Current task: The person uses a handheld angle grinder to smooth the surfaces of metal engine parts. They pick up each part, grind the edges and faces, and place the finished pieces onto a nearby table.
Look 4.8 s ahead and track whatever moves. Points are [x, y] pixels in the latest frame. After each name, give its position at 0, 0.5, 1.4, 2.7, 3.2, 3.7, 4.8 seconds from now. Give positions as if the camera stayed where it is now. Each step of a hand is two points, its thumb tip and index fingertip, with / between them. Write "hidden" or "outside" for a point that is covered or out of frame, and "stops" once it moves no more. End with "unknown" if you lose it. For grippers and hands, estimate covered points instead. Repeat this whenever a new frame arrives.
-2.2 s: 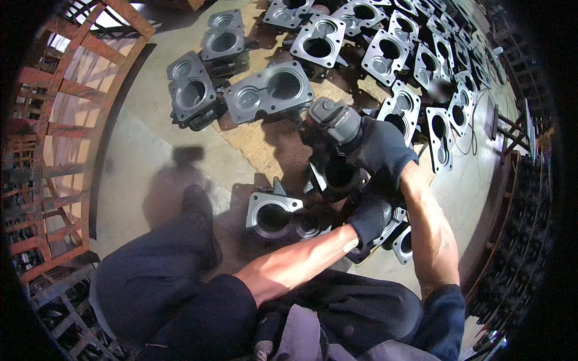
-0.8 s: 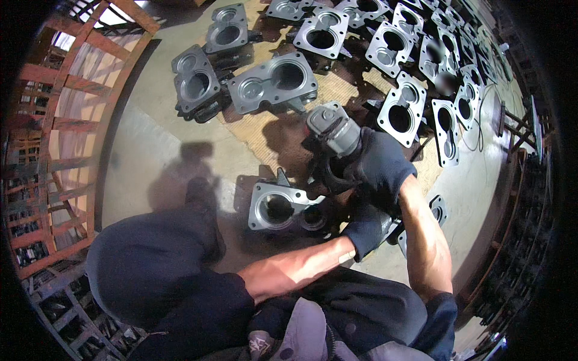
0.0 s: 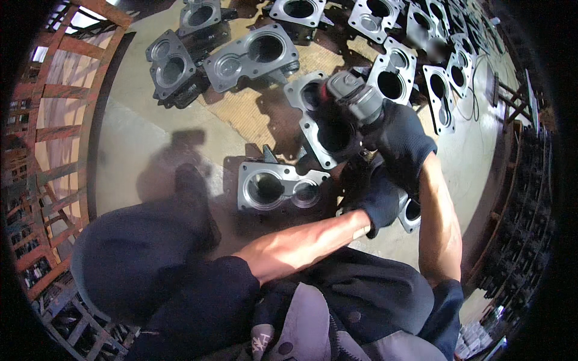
angle grinder with red wire cup brush: [370, 117] [361, 182] [458, 152] [501, 228] [530, 191] [533, 269] hidden
left hand: [403, 191]/[401, 187] [391, 240]/[387, 240] [439, 219]/[449, 195] [475, 168]/[486, 147] outside [50, 225]/[50, 207] unknown
right hand: [367, 133]/[374, 116] [361, 200]/[373, 171] [452, 178]/[462, 155] [503, 225]/[502, 212] [537, 197]/[529, 175] [532, 276]/[526, 262] unknown

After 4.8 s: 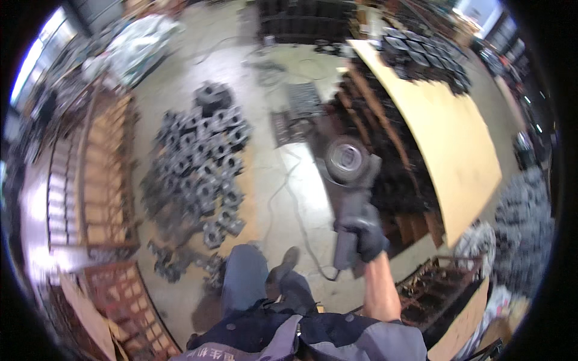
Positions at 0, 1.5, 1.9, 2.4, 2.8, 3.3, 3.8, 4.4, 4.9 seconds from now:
angle grinder with red wire cup brush: [350, 203] [329, 3] outside outside [274, 2] [255, 24] [251, 54] [266, 45] [280, 42]
left hand: [195, 294]/[175, 278] [235, 47]/[235, 41] outside [235, 3]/outside [241, 28]/[240, 25] [269, 63]/[270, 64] [212, 113]/[209, 116] [265, 128]/[263, 131] [275, 137]/[273, 141]
right hand: [343, 219]/[338, 203] [327, 0]/[322, 6] outside outside [272, 3]/[272, 7] [256, 24]/[256, 27] [251, 57]/[251, 56] [268, 49]/[266, 46] [283, 48]/[283, 49]

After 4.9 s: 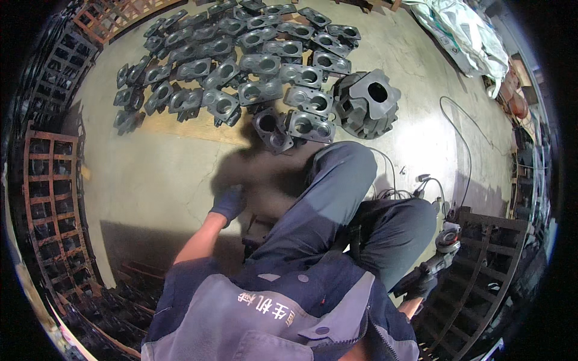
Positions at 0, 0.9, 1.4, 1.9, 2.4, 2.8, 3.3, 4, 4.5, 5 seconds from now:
angle grinder with red wire cup brush: [437, 260] [420, 223] [408, 187] [406, 179] [405, 171] [404, 170] [405, 173] [416, 156] [432, 131] [457, 132]
dark cast metal engine housing: [312, 128] [312, 128] [312, 127] [374, 97] [383, 95] [382, 94] [363, 100] [381, 87] stops
metal stool with perforated seat: [258, 231] hidden hidden hidden hidden hidden hidden hidden [307, 255] [326, 223]
left hand: [241, 197]/[240, 192] [297, 149]/[301, 135] [300, 142]/[310, 131] [370, 89]/[367, 85] [380, 90]/[383, 80] [381, 94]/[375, 92] [381, 85]/[377, 82] [361, 115]/[360, 109] [273, 196]/[266, 196] [283, 148]/[276, 142]
right hand: [423, 263]/[423, 262] [414, 227]/[416, 226] [401, 191]/[404, 189] [403, 180]/[404, 180] [402, 173]/[402, 175] [401, 172]/[401, 173] [403, 176]/[403, 176] [413, 160]/[413, 159] [427, 135]/[427, 131] [450, 138]/[450, 134]

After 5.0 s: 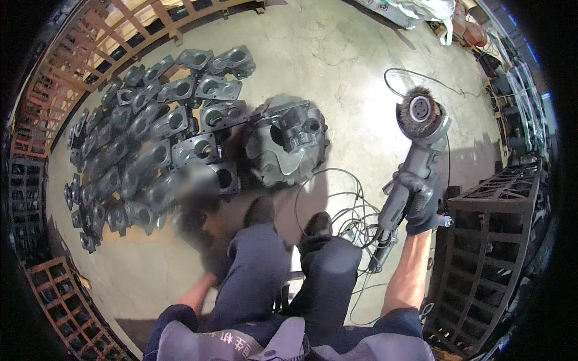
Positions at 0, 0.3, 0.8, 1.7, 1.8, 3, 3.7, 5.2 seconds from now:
angle grinder with red wire cup brush: [414, 162] [441, 179] [421, 143] [370, 153] [368, 153] [353, 153] [358, 149] [352, 146]
metal stool with perforated seat: [289, 284] [280, 274] stops
left hand: [209, 244]/[202, 237] [355, 208]/[348, 157] [423, 217]/[408, 169] [396, 201]/[391, 175] [395, 200]/[390, 176] [384, 195]/[383, 176] [387, 193]/[387, 178] [385, 190]/[386, 177]
right hand: [403, 179]/[404, 167] [438, 195]/[431, 180] [440, 146]/[418, 136] [358, 157]/[371, 137] [357, 157]/[370, 136] [346, 159]/[352, 142] [349, 158]/[358, 141] [348, 154]/[356, 139]

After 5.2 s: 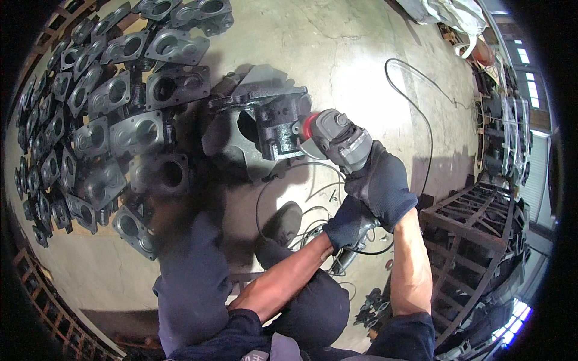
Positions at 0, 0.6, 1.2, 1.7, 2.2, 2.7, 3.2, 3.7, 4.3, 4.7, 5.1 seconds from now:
angle grinder with red wire cup brush: [354, 161] [359, 168] [349, 166] [348, 172] [366, 183] [365, 172] [370, 172] [363, 160] [333, 144] [329, 127] [324, 125]
left hand: [379, 221]/[381, 203] [375, 225]/[379, 205] [367, 226]/[370, 210] [368, 226]/[372, 213] [373, 233]/[376, 221] [369, 226]/[372, 213] [363, 228]/[367, 209] [340, 200]/[331, 179] [322, 173]/[320, 156] [315, 151]/[311, 137] [308, 152]/[306, 147]
right hand: [351, 177]/[364, 157] [354, 182]/[366, 163] [342, 183]/[356, 162] [346, 188]/[359, 168] [356, 194]/[368, 178] [355, 186]/[369, 169] [358, 184]/[370, 169] [358, 164]/[350, 153] [324, 141]/[321, 138] [343, 184]/[343, 183] [346, 255]/[352, 259]

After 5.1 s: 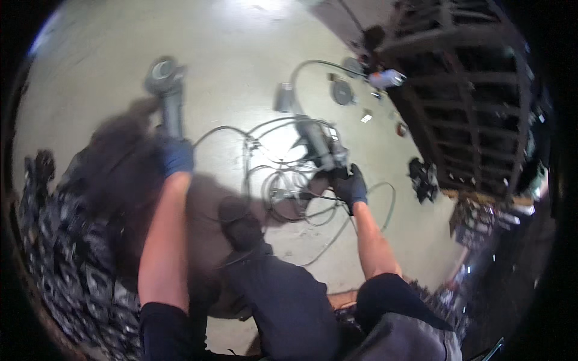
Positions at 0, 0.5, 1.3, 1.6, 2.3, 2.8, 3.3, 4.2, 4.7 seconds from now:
straight die grinder with small wire brush: [341, 167] [355, 179] [163, 212] [137, 271] [117, 300] [124, 312] [153, 297] [156, 157] [136, 206]
left hand: [188, 138]/[183, 136] [193, 220]/[191, 205] [152, 309]/[138, 268] [162, 337]/[174, 318] [76, 319]/[111, 320] [98, 327]/[118, 308] outside/[173, 324] [120, 116]/[143, 108] [109, 183]/[125, 154]
right hand: [336, 171]/[348, 165] [349, 171]/[351, 172] [154, 264]/[157, 232] [107, 295]/[126, 280] [68, 244]/[79, 261] [71, 258]/[69, 268] [105, 286]/[104, 282] [254, 175]/[257, 164] [285, 196]/[288, 191]

